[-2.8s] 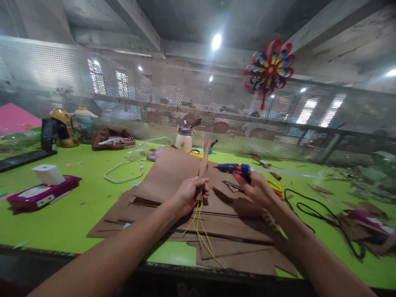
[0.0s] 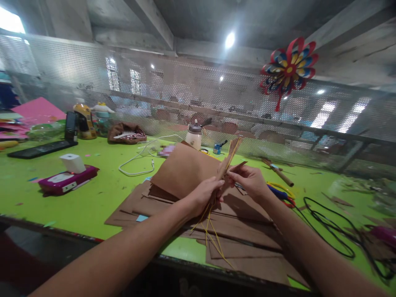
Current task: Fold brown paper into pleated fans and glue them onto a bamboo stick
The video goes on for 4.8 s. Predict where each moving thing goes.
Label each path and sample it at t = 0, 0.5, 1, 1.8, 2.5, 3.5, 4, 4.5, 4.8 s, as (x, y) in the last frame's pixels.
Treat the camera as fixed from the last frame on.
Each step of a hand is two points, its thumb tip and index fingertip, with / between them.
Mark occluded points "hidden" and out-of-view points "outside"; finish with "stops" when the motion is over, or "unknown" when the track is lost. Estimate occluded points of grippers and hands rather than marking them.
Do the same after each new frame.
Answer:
small pleated brown paper fan: (238, 167) (237, 168) (238, 171) (237, 172) (237, 173) (233, 173) (229, 170) (231, 169) (232, 166)
left hand: (225, 183)/(225, 186) (227, 183)/(226, 186) (227, 183)/(224, 187) (225, 181)/(223, 186) (225, 181)/(224, 186) (222, 182)/(221, 187) (222, 182)/(219, 185) (221, 179)/(221, 187) (222, 175)/(222, 182)
right hand: (229, 175)/(229, 176) (229, 174)/(228, 176) (229, 176)/(228, 176) (228, 178)/(227, 176) (228, 178)/(227, 177) (240, 170)/(233, 172) (234, 172)/(232, 179) (235, 172)/(232, 176) (238, 170)/(232, 176)

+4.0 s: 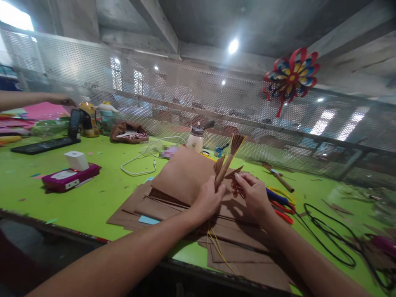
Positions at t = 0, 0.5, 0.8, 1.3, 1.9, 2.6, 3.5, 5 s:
brown paper-wrapped stick with fanned tip and yellow strings: (222, 172) (224, 172) (225, 169) (228, 166) (231, 169) (231, 168) (230, 169) (225, 168)
small pleated brown paper fan: (233, 173) (235, 172) (235, 169) (236, 167) (242, 169) (241, 169) (239, 169) (233, 167)
left hand: (225, 185)/(221, 187) (224, 182)/(223, 189) (226, 178)/(225, 185) (229, 181)/(230, 182) (233, 185)/(235, 182) (232, 184)/(234, 182) (233, 185)/(233, 183) (228, 180)/(230, 184)
right hand: (237, 176)/(235, 182) (238, 175)/(235, 179) (241, 173)/(235, 179) (237, 174)/(235, 177) (237, 174)/(235, 178) (236, 174)/(234, 179) (235, 176)/(233, 181) (231, 180)/(225, 183)

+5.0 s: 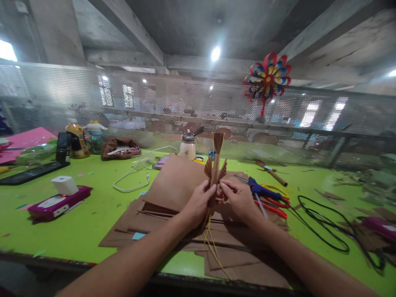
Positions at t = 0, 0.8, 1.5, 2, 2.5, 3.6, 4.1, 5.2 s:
brown paper-wrapped stick with fanned tip and yellow strings: (215, 173) (217, 172) (217, 173) (217, 173) (216, 173) (209, 173) stops
small pleated brown paper fan: (222, 172) (224, 170) (223, 171) (223, 171) (223, 171) (215, 170) (214, 167) (212, 169)
left hand: (218, 185)/(221, 188) (220, 187)/(223, 191) (221, 189)/(222, 189) (222, 189)/(221, 189) (220, 188)/(222, 187) (214, 183)/(213, 183) (213, 182)/(213, 184) (211, 180)/(209, 183)
right hand: (222, 184)/(217, 188) (224, 186)/(222, 195) (226, 195)/(218, 195) (222, 196)/(216, 194) (220, 195)/(215, 193) (234, 177)/(237, 185) (258, 173)/(258, 178) (264, 190)/(261, 185)

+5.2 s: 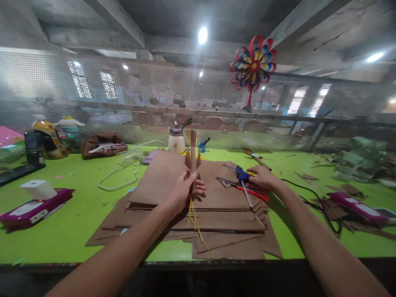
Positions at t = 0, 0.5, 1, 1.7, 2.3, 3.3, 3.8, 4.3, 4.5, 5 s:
brown paper-wrapped stick with fanned tip and yellow strings: (193, 167) (193, 172) (193, 165) (197, 167) (197, 168) (198, 169) (195, 169) (198, 169) (205, 169) (215, 171)
blue hot glue gun: (243, 176) (242, 175) (247, 159) (221, 177) (220, 177) (221, 177) (232, 171) (243, 174) (239, 177) hidden
small pleated brown paper fan: (198, 163) (198, 163) (197, 158) hidden hidden hidden hidden hidden hidden (222, 173)
left hand: (198, 174)/(196, 176) (198, 173)/(198, 176) (200, 174)/(197, 178) (203, 177)/(199, 180) (202, 178)/(198, 181) (202, 179)/(198, 181) (201, 177)/(197, 182) (202, 178)/(201, 182) (207, 182)/(205, 185) (210, 189)/(210, 191)
right hand: (250, 178)/(247, 174) (248, 182)/(245, 179) (247, 162)/(240, 165) (223, 182)/(224, 191) (221, 182)/(223, 192) (221, 183)/(224, 193) (231, 175)/(231, 173) (248, 177)/(246, 174) (233, 166)/(231, 164) (224, 167)/(226, 169)

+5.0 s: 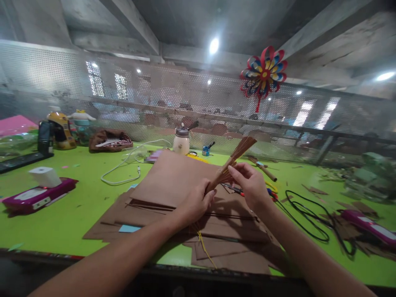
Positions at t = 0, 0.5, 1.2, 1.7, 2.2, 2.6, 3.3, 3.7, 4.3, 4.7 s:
brown paper-wrapped stick with fanned tip and yellow strings: (221, 173) (218, 175) (215, 175) (215, 175) (215, 175) (214, 173) stops
small pleated brown paper fan: (228, 176) (222, 179) (216, 178) (216, 177) (216, 177) (216, 176) (216, 176) (216, 175) (216, 174) (219, 167)
left hand: (214, 192)/(214, 194) (215, 192)/(214, 195) (215, 191)/(213, 194) (216, 190)/(214, 194) (216, 191)/(214, 195) (215, 194)/(214, 192) (215, 194)/(213, 193) (216, 194)/(214, 192) (217, 187)/(214, 189) (212, 181)/(217, 187)
right hand: (231, 170)/(232, 172) (228, 177)/(229, 177) (219, 195)/(212, 184) (219, 196)/(210, 185) (219, 196)/(212, 181) (215, 200)/(212, 179) (214, 202)/(211, 180) (215, 201)/(212, 180) (216, 198)/(217, 173) (229, 177)/(226, 179)

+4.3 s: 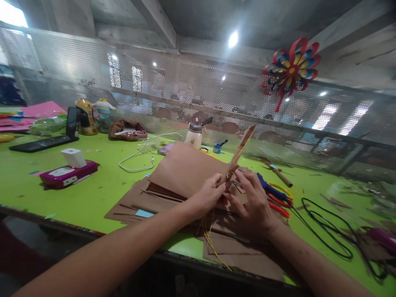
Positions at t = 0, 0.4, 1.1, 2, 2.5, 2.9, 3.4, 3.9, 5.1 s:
brown paper-wrapped stick with fanned tip and yellow strings: (230, 167) (229, 167) (241, 178) (230, 168) (231, 169) (232, 170) (233, 172) (225, 167) (218, 166)
blue hot glue gun: (266, 186) (266, 186) (266, 186) (266, 186) (266, 186) (266, 186) (266, 186) (264, 181) (260, 168)
small pleated brown paper fan: (233, 171) (237, 164) (252, 171) (239, 165) (239, 167) (242, 168) (241, 168) (232, 164) (221, 159)
left hand: (233, 183)/(228, 186) (228, 177)/(232, 184) (235, 188)/(241, 200) (232, 181)/(231, 185) (231, 182)/(234, 185) (232, 182)/(236, 187) (232, 183)/(236, 189) (223, 176)/(226, 179) (215, 171)/(220, 174)
right hand: (230, 195)/(235, 170) (246, 175)/(242, 177) (248, 172)/(239, 173) (247, 173)/(241, 174) (236, 182)/(232, 182) (236, 181)/(234, 188) (235, 182)/(231, 188) (260, 172)/(257, 174) (258, 176)/(248, 183)

